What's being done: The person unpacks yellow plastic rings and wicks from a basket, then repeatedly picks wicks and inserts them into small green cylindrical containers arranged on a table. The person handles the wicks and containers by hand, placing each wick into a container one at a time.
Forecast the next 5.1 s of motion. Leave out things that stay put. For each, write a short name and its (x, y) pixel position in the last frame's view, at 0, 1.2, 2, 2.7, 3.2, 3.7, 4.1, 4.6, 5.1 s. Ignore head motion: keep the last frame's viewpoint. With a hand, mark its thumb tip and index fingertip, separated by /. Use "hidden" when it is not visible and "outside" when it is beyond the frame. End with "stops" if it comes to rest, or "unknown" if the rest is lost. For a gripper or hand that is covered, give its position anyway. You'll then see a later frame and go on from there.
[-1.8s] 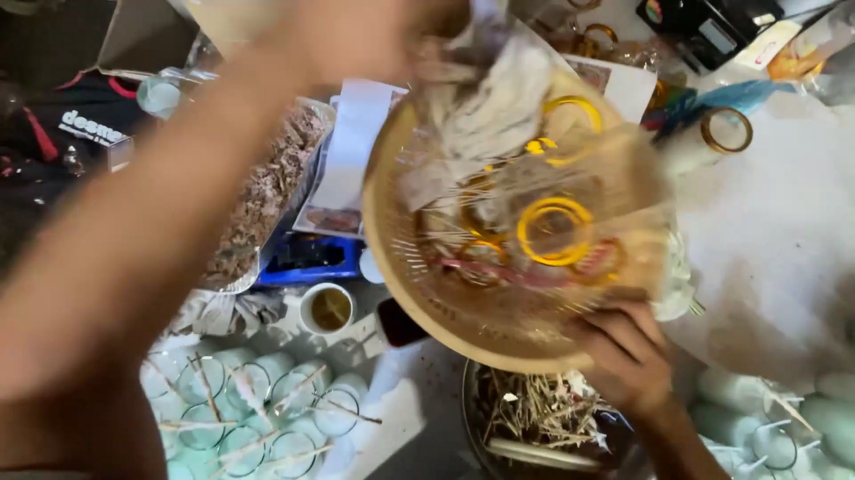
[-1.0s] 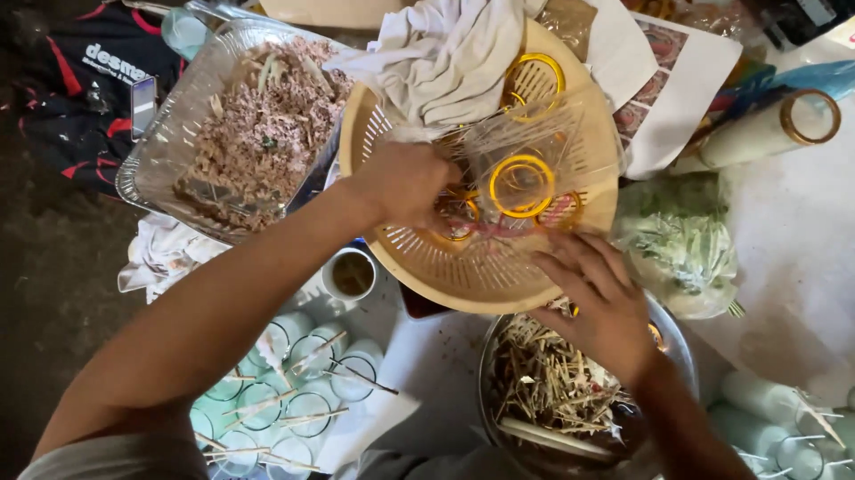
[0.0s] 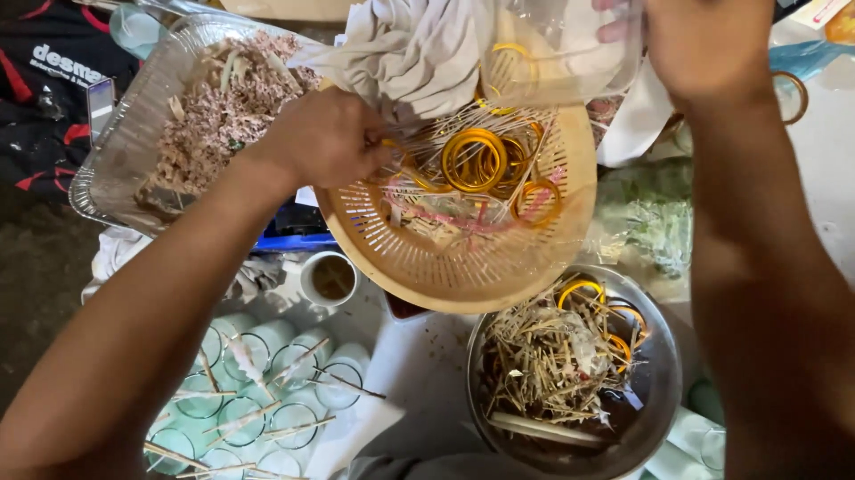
bunch of wooden sticks: hidden hidden (582, 110) (601, 94) (616, 83) (520, 123) (537, 137) (555, 153) (720, 345)
left hand: (395, 154)/(362, 166) (438, 213)/(431, 217) (437, 81)/(447, 73) (420, 48)/(440, 37) (466, 198)/(458, 205) (451, 145)/(445, 149) (362, 107)/(367, 112) (395, 157)/(390, 163) (513, 322)/(470, 343)

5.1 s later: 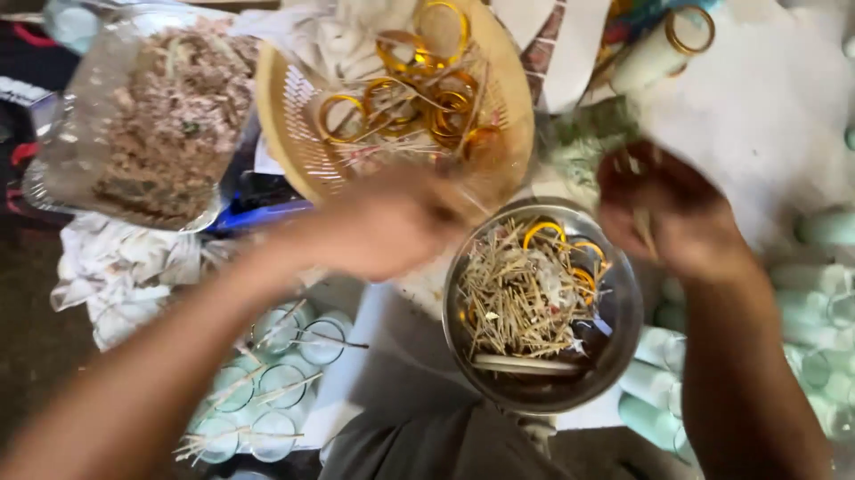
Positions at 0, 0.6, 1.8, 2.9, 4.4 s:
white cloth rag: (334, 29) (334, 29) outside outside outside
large orange plastic rings: (403, 52) (403, 52) (403, 52) outside outside
left hand: (463, 220)/(427, 244) (441, 153)/(444, 151) (373, 186)/(393, 192) (343, 137)/(345, 131) (403, 190)/(399, 196)
right hand: (613, 193)/(633, 184) (572, 197)/(575, 161) (434, 48)/outside outside (493, 8)/outside

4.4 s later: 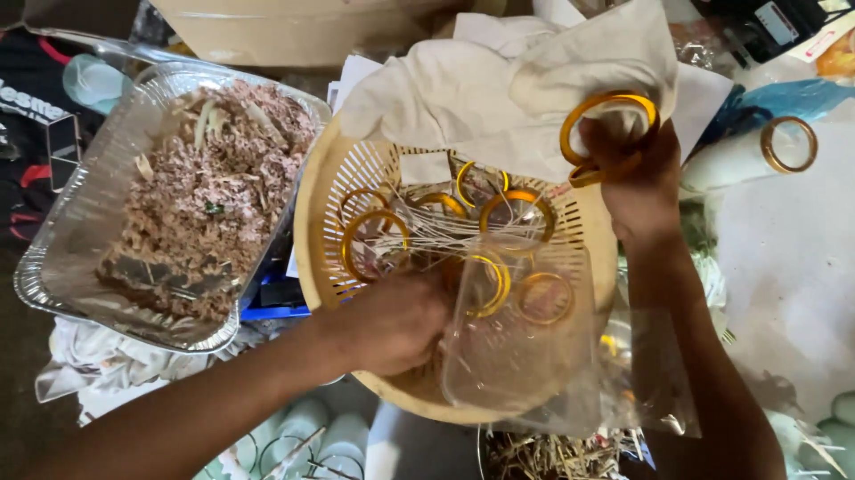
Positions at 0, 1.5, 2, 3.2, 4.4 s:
white cloth rag: (514, 93) (511, 95) (518, 80) hidden (510, 75)
large orange plastic rings: (609, 133) (601, 137) (603, 131) hidden (635, 84)
left hand: (451, 330)/(444, 334) (443, 179)/(436, 176) (463, 144)/(443, 151) outside (445, 144)/(442, 130)
right hand: (576, 120)/(609, 108) (582, 136)/(608, 110) (577, 130)/(601, 115) unknown

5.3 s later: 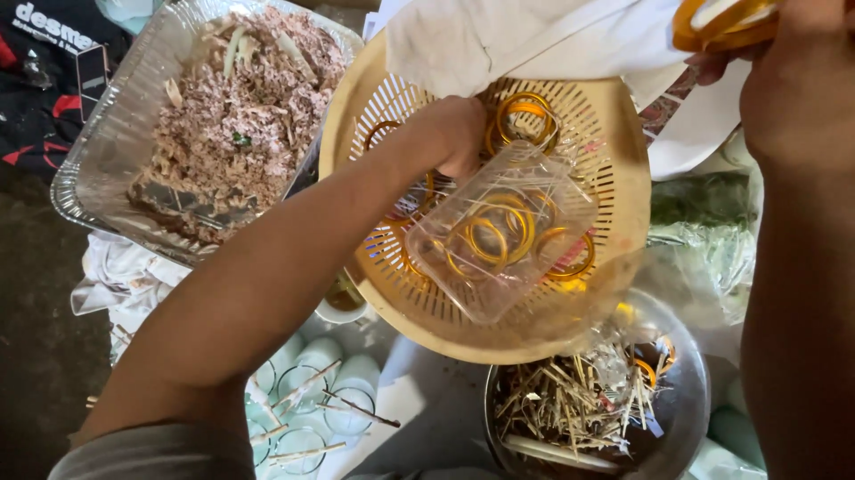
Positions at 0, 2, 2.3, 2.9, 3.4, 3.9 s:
white cloth rag: (521, 37) (509, 83) (538, 47) stops
clear plastic tub: (501, 233) (501, 233) (501, 233) (481, 151) (476, 136) (469, 131)
large orange plastic rings: (725, 23) (444, 196) (444, 196) hidden hidden hidden
small handful of wooden sticks: hidden (429, 29) (433, 61) (439, 118) (430, 103) (426, 93)
clump of waxy sticks: hidden hidden hidden hidden (518, 155) (646, 85)
left hand: (458, 184)/(456, 151) outside (483, 30)/(502, 72) (470, 197)/(471, 156) (463, 185)/(460, 138) (461, 175)/(456, 131)
right hand: (771, 1)/(726, 22) (595, 151)/(598, 99) (549, 175)/(567, 107) (520, 161)/(526, 153) (523, 181)/(523, 157) (684, 54)/(655, 39)

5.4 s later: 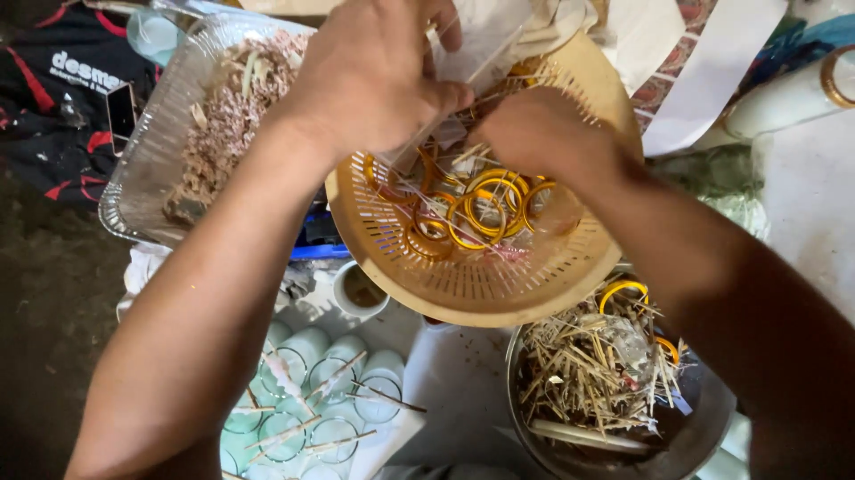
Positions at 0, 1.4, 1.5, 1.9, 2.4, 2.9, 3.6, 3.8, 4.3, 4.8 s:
clear plastic tub: (468, 67) (517, 264) stops
thin wooden wick-holder stick: hidden hidden hidden hidden (672, 421) outside outside outside outside outside
left hand: (468, 103)/(451, 57) (641, 460)/(636, 414) (634, 454)/(635, 389) outside/(619, 457) (694, 469)/(674, 442) outside outside outside outside outside
right hand: (510, 142)/(484, 152) (681, 370)/(671, 367) (697, 368)/(675, 361) (661, 358)/(655, 339) (719, 451)/(725, 446) outside outside outside outside outside

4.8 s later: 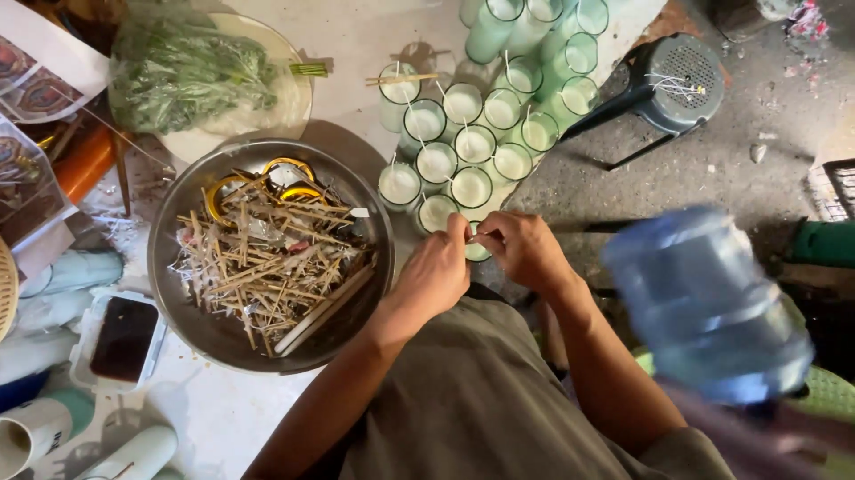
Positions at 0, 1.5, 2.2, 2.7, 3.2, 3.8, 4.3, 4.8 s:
green glass candle jar: (477, 244) outside outside stops
thin wooden wick-holder stick: (474, 236) outside stops
thin wooden wick-holder stick: hidden hidden hidden hidden hidden (297, 314) (340, 313) (377, 275)
left hand: (464, 259)/(468, 241) outside (285, 412)/(281, 430) (320, 318)/(298, 312) (262, 370)/(252, 369) (298, 315)/(281, 305) (243, 329)/(214, 323) (373, 265)/(363, 260)
right hand: (481, 239)/(485, 234) (229, 470)/outside (352, 280)/(345, 275) (360, 306)/(363, 302) (290, 292)/(281, 270) (330, 329)/(322, 313) (358, 320)/(354, 312) (402, 290)/(385, 276)

